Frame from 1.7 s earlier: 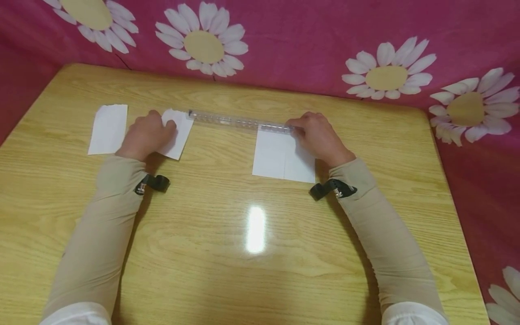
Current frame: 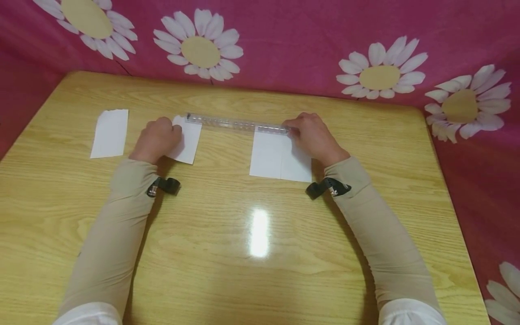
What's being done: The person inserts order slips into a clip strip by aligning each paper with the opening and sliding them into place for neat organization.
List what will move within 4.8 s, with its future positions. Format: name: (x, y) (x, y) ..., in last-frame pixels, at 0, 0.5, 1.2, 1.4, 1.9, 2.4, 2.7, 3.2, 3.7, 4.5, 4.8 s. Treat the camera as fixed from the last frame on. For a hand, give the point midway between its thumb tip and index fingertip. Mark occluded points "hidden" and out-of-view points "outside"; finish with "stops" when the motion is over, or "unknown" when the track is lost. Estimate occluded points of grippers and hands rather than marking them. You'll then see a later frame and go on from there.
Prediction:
white paper order slip: (184, 139) (187, 139) (191, 139) (191, 139) (192, 140) (195, 140) (197, 140) (198, 140) (201, 140) (204, 141) (205, 141)
left hand: (181, 133) (185, 134) (187, 135) (188, 135) (189, 135) (191, 135) (193, 136) (195, 136) (197, 136) (201, 132) (202, 136)

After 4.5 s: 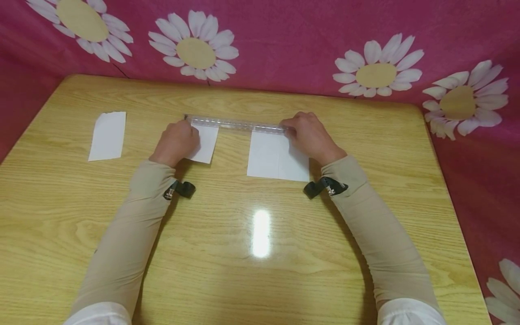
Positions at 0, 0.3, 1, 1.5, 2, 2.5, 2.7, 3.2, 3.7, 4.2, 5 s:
white paper order slip: (202, 142) (202, 142) (204, 142) (206, 142) (208, 142) (210, 142) (211, 142) (213, 142) (215, 142) (216, 143) (220, 143)
left hand: (199, 133) (200, 137) (205, 138) (206, 131) (209, 138) (211, 138) (212, 139) (214, 140) (216, 139) (218, 140) (222, 140)

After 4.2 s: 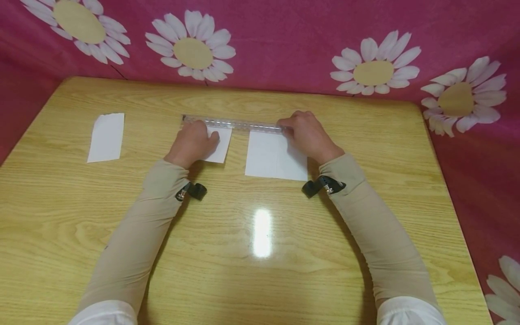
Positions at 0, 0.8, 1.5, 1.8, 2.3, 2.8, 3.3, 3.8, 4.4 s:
white paper order slip: (214, 143) (218, 143) (220, 143) (221, 142) (222, 142) (224, 144) (225, 143) stops
left hand: (216, 140) (220, 140) (223, 140) (223, 140) (224, 140) (227, 140) (228, 141) stops

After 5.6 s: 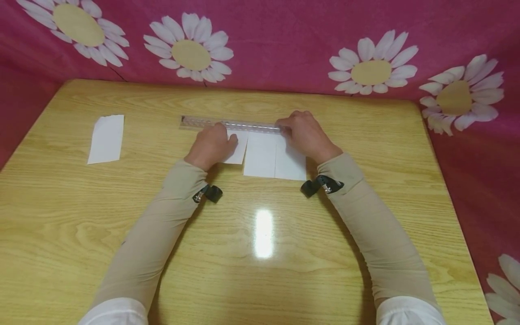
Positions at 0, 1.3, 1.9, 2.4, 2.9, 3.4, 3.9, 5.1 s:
left hand: (235, 140) (218, 144) (188, 137) (169, 128) (142, 118) (121, 119) (114, 132) (110, 134)

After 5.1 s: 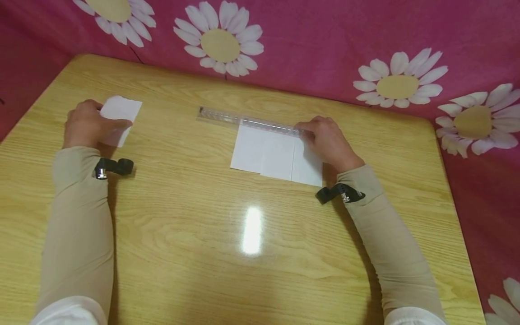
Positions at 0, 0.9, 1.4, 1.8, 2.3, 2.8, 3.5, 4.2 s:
white paper order slip: (116, 121) (115, 112) (123, 109) (133, 110) (140, 111) (148, 112) (155, 113) (161, 115)
left hand: (124, 118) (116, 103) (121, 98) (130, 98) (139, 98) (147, 99) (154, 100) (161, 100)

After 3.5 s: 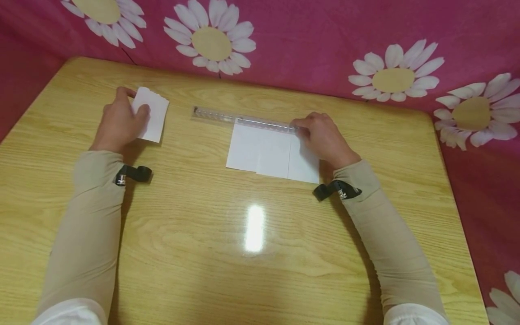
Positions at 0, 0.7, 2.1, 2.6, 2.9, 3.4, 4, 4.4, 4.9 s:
white paper order slip: (148, 115) (154, 116) (165, 116) (168, 118) (170, 121) (171, 125) (174, 128) (176, 130) (180, 132)
left hand: (147, 101) (154, 101) (165, 101) (169, 104) (173, 107) (173, 110) (175, 121) (177, 125) (180, 125)

